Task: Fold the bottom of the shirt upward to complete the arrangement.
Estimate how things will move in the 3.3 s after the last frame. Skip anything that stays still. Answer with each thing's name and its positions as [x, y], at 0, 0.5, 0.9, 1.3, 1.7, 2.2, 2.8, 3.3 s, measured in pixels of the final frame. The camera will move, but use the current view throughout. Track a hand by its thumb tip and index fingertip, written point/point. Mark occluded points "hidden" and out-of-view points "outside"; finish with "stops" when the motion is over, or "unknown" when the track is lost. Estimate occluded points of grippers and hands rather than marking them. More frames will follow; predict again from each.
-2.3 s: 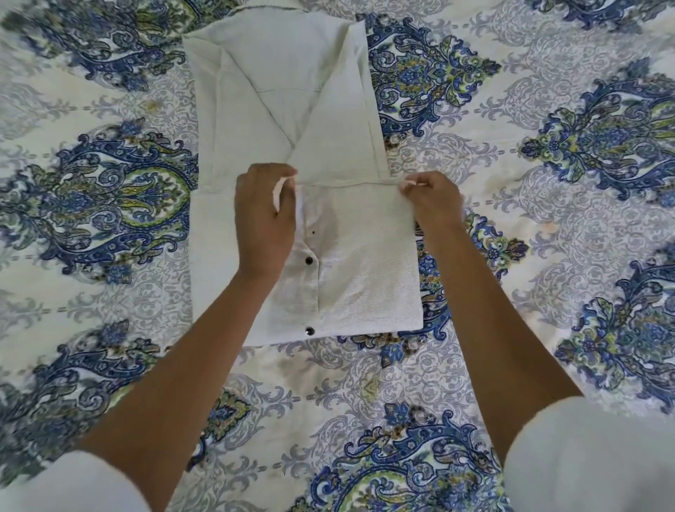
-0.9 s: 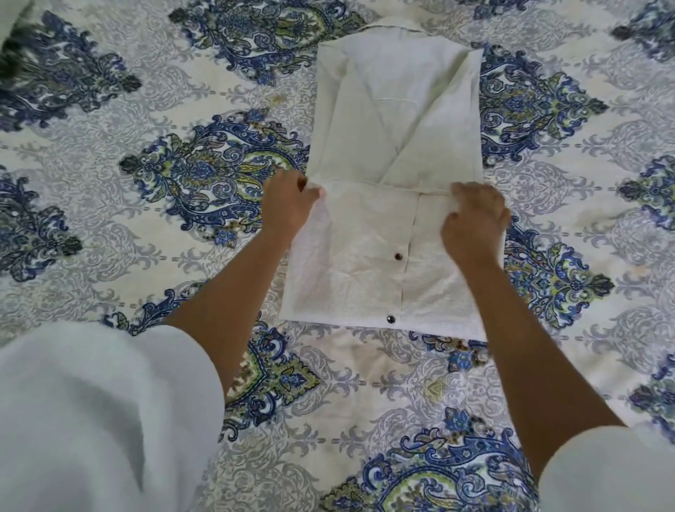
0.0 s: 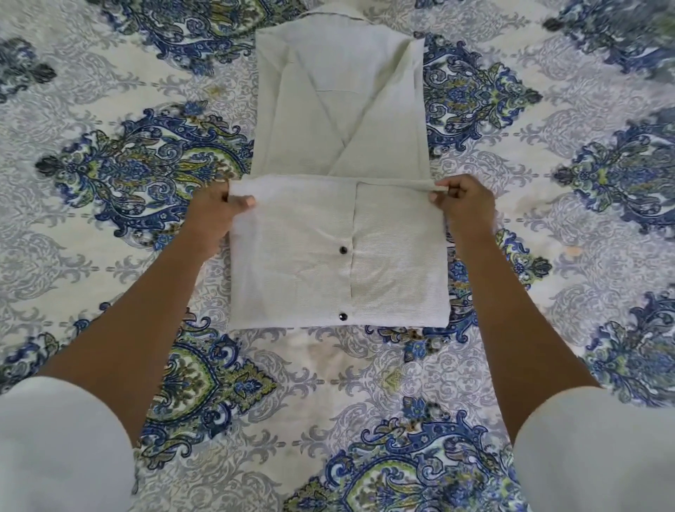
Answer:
off-white button-up shirt: [341, 177] [341, 179] [341, 178] [342, 177] [347, 78] [347, 90] stops
left hand: [254, 198]/[256, 190] [307, 224]/[306, 187] [224, 242]/[263, 202] [256, 214]/[294, 195] [272, 100]/[276, 114] [282, 55]/[279, 52] [269, 125]/[270, 124] [278, 131]/[259, 134]
right hand: [428, 199]/[431, 186] [393, 210]/[396, 180] [463, 244]/[422, 204] [442, 222]/[396, 200] [426, 127]/[425, 125] [417, 71]/[416, 74] [412, 130]/[411, 130] [401, 119]/[413, 140]

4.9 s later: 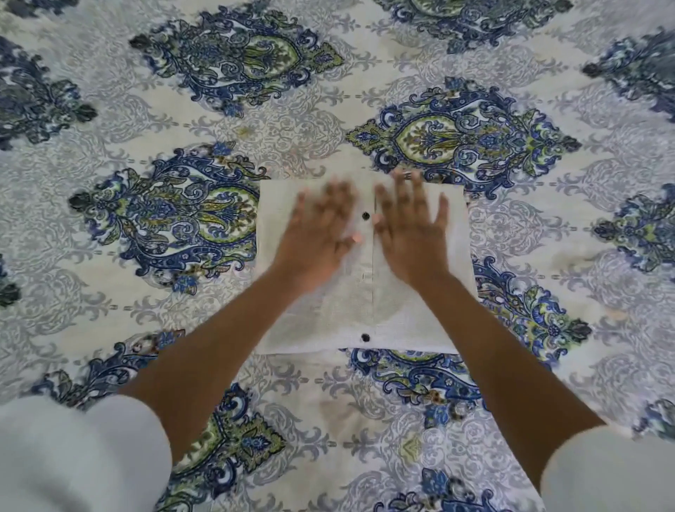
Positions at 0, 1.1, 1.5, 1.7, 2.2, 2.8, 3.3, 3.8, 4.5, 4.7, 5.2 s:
off-white button-up shirt: [366, 264] [368, 270] [389, 213] [379, 312] [334, 349] [339, 342] [344, 346] [341, 342] [474, 511] outside hidden
left hand: [355, 230]/[348, 183] [355, 264]/[348, 245] [319, 219]/[391, 224] unknown
right hand: [383, 213]/[385, 179] [422, 282]/[421, 274] [360, 279]/[346, 242] [295, 362]/[292, 358] [316, 371]/[316, 364] [393, 277]/[389, 256] [391, 252]/[383, 233] [402, 248]/[424, 260] [636, 496]/[620, 437] outside unknown

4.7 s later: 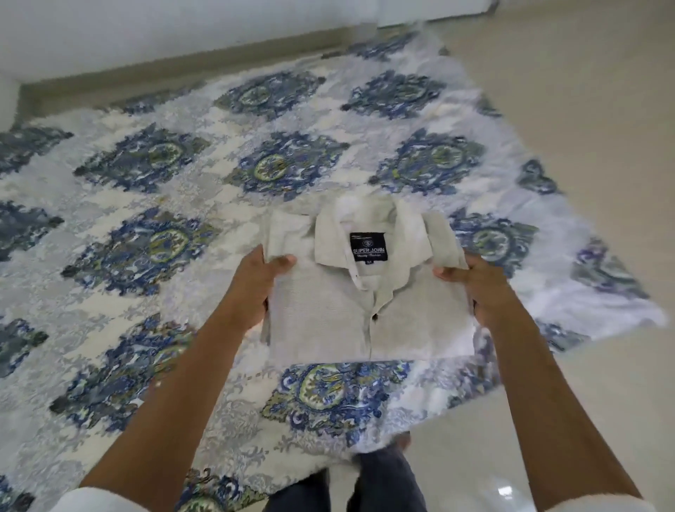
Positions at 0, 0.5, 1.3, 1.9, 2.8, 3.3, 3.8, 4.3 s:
off-white button-up shirt: [367, 285] outside outside outside outside [444, 26] [411, 61] [409, 67]
left hand: [295, 258]/[297, 247] [674, 245]/[674, 233] outside outside [520, 16]/[511, 17] [447, 50]/[438, 47] [420, 79]/[417, 89] [447, 80]/[441, 89]
right hand: [431, 271]/[431, 259] outside outside outside outside [424, 4]/outside [394, 39]/[393, 43] [418, 41]/[408, 45]

